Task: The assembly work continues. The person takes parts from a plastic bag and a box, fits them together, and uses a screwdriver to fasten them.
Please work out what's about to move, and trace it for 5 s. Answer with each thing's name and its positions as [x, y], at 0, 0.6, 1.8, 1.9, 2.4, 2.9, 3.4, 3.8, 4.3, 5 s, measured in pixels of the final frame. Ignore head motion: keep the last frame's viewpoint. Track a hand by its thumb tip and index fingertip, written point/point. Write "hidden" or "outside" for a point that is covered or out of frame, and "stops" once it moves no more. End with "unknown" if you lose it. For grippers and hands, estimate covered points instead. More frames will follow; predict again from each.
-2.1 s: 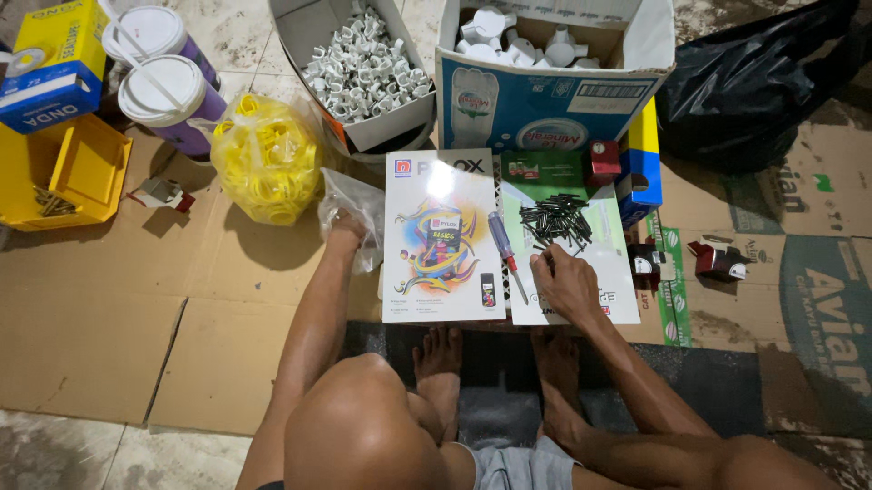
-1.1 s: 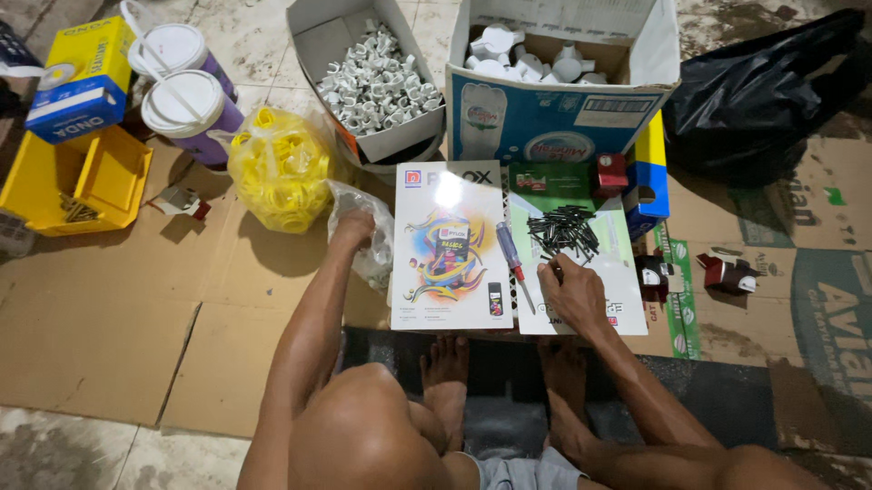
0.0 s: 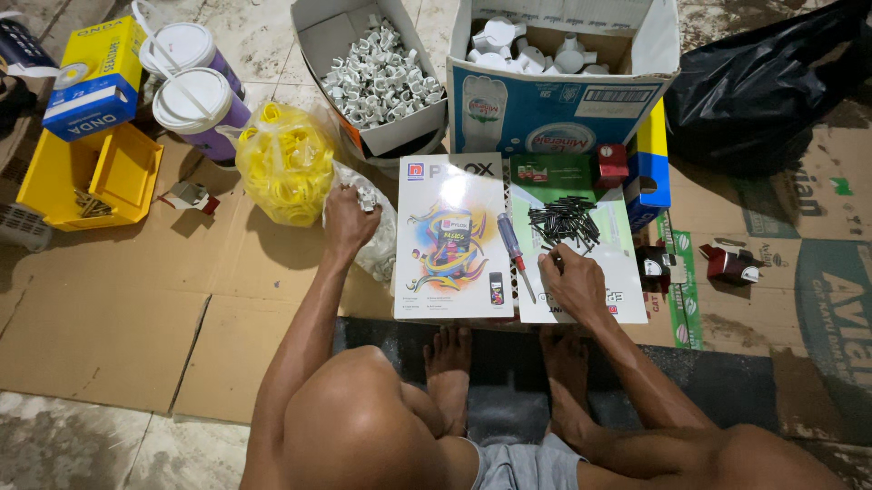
handful of white cable clips: [365, 199] [370, 199] [462, 224] [465, 223] [465, 231] [448, 227] stops
left hand: [375, 208]/[361, 201] [369, 213]/[360, 206] [457, 242]/[457, 217] [461, 243]/[462, 216] [474, 248]/[468, 216] [483, 260]/[500, 249] [485, 257]/[487, 239] [484, 258]/[489, 240] [494, 261]/[498, 240] [480, 256]/[489, 237]
right hand: [544, 257]/[549, 264] [545, 258]/[551, 265] [546, 258]/[553, 267] [546, 257]/[553, 266] [547, 259]/[554, 266] [552, 251]/[553, 245] [563, 262]/[567, 255] [574, 267]/[577, 258] [567, 248]/[562, 244] [545, 250]/[539, 244]

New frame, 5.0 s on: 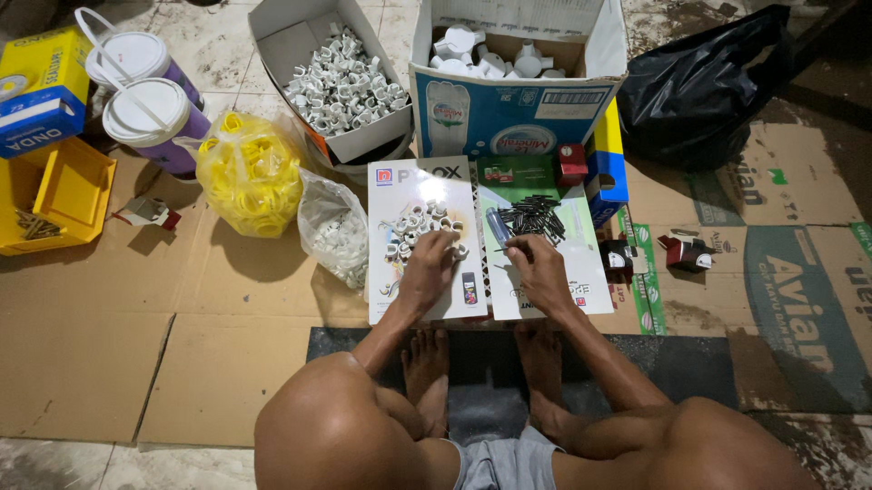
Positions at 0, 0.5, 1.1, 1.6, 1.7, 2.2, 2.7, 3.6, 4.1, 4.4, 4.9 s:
screwdriver with blue and red handle: [503, 242] [503, 242] [503, 242] [503, 242] [503, 242] [503, 242] [503, 242] [503, 242] [503, 242] [487, 251] [446, 269]
black nail: [503, 249] [495, 254] [476, 249] [475, 248] [474, 249] [467, 247] [465, 246] [463, 246] [467, 248] [465, 242] [463, 241]
left hand: [451, 258]/[459, 239] [464, 269]/[464, 257] [471, 258]/[462, 257] [466, 263]/[462, 258] [466, 262]/[462, 258] [465, 254]/[462, 255] [465, 254]/[463, 257] [466, 264]/[463, 243] [466, 258]/[464, 257] [466, 252]/[468, 247] [464, 252]/[467, 248]
right hand: [514, 248]/[507, 244] [507, 252]/[501, 246] [486, 248]/[479, 244] [481, 250]/[474, 246] [480, 248]/[474, 245] [480, 250]/[472, 243] [502, 251]/[478, 239] [471, 255]/[467, 251] [474, 253]/[476, 245] [505, 266]/[518, 259] [498, 273]/[502, 273]

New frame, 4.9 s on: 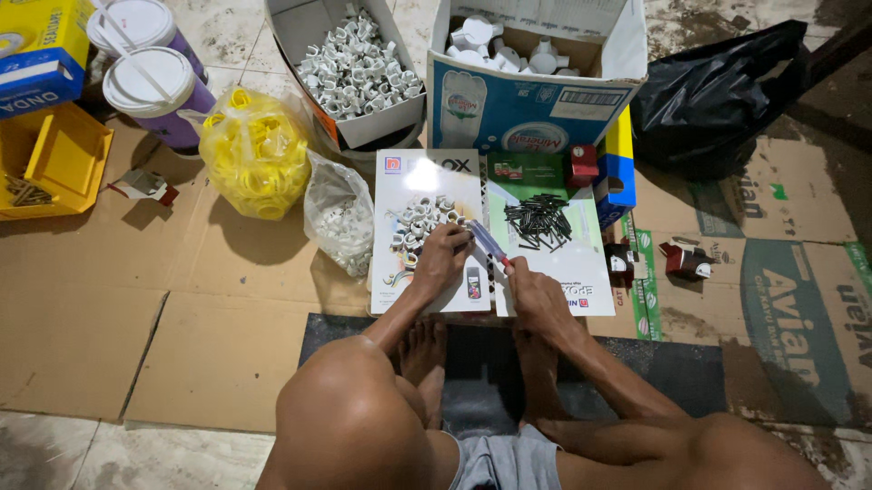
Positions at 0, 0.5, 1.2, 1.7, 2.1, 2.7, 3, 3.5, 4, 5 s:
screwdriver with blue and red handle: [501, 257] [510, 253] [498, 261] [507, 254] [499, 256] [498, 257] [504, 254] [501, 256] [522, 244] [517, 244]
left hand: [472, 246]/[475, 242] [470, 246]/[474, 241] [467, 247]/[472, 245] [469, 246]/[473, 242] [468, 245]/[474, 243] [469, 245]/[474, 243] [469, 246]/[473, 240] [470, 246]/[472, 241] [463, 246]/[466, 234] [471, 237]/[477, 225]
right hand: [507, 269]/[511, 270] [513, 268]/[511, 269] [507, 274]/[510, 280] [514, 265]/[513, 270] [505, 271]/[512, 276] [505, 269]/[512, 276] [507, 268]/[513, 275] [502, 270]/[512, 281] [518, 253]/[529, 264] [512, 257]/[528, 264]

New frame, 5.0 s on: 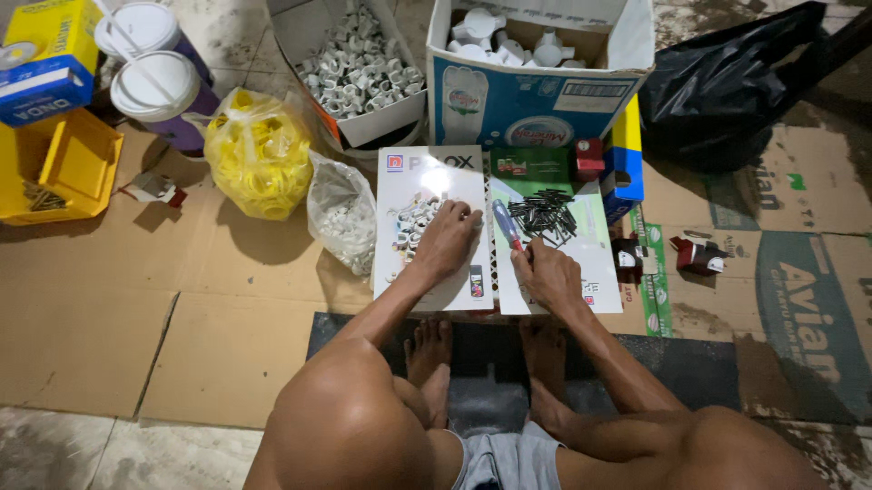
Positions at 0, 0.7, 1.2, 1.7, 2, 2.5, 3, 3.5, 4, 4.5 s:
black nail: hidden hidden hidden [498, 243] [490, 241] [483, 239] [483, 230] stops
left hand: [474, 232]/[480, 220] [461, 236]/[462, 221] [459, 221]/[465, 207] [485, 249]/[486, 233] [483, 249]/[485, 234] [480, 248]/[486, 232] [483, 242]/[483, 228] [482, 233]/[484, 235] stops
right hand: [515, 252]/[531, 259] [538, 241]/[544, 235] [546, 230]/[541, 224] [511, 248]/[500, 237] [504, 245]/[491, 239] [488, 247]/[480, 239] [513, 267]/[531, 256] [532, 248]/[526, 256] [521, 261]/[520, 268] [526, 259]/[522, 268]

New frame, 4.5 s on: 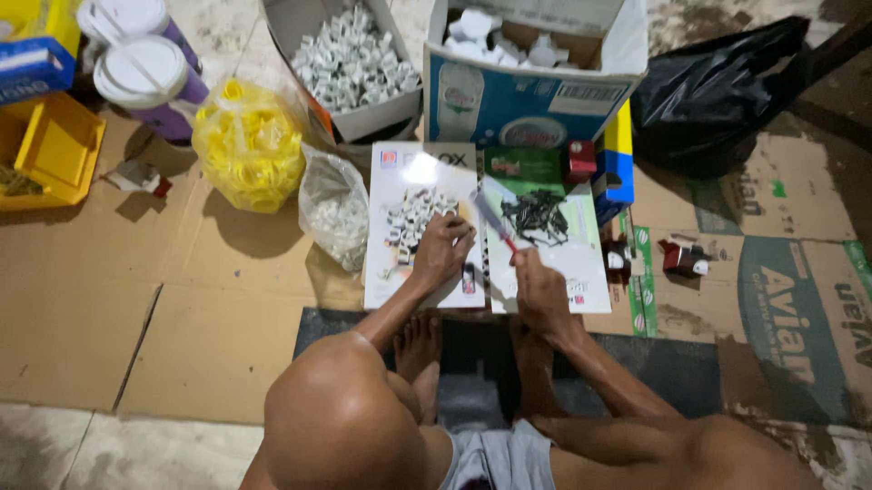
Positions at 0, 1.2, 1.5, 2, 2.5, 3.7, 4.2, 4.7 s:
screwdriver with blue and red handle: [505, 238] [506, 239] [507, 236] [502, 248] [504, 247] [525, 244] [507, 229] [507, 229]
left hand: [472, 235]/[473, 239] [471, 236]/[470, 239] [468, 238]/[470, 240] [470, 236]/[472, 236] [468, 236]/[469, 239] [387, 128]/[377, 113] [449, 232]/[451, 219] [451, 235]/[454, 220]
right hand: [519, 262]/[514, 271] [514, 263]/[512, 271] [512, 262]/[509, 271] [513, 262]/[509, 273] [512, 262]/[509, 274] [511, 257]/[516, 264] [538, 249]/[540, 233] [541, 255]/[545, 241]

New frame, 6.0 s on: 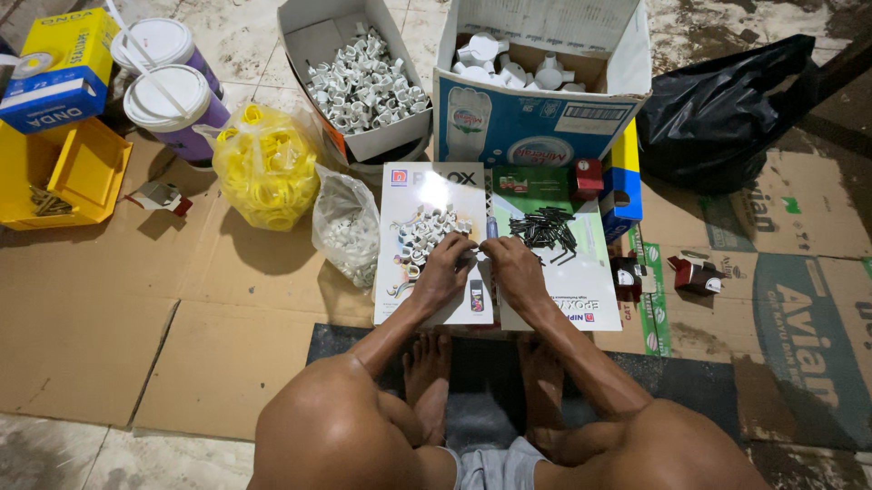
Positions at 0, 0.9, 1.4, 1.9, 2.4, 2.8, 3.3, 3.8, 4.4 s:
screwdriver with blue and red handle: [493, 233] [493, 233] [493, 233] [519, 246] [523, 253] [531, 257] [531, 265] stops
right hand: [490, 256]/[483, 251] [478, 249]/[477, 249] [479, 252]/[487, 246] [509, 263]/[512, 270] [510, 267]/[516, 272] [509, 269]/[517, 273] [508, 271]/[515, 277] [510, 270]/[515, 276] [503, 277]/[508, 277]

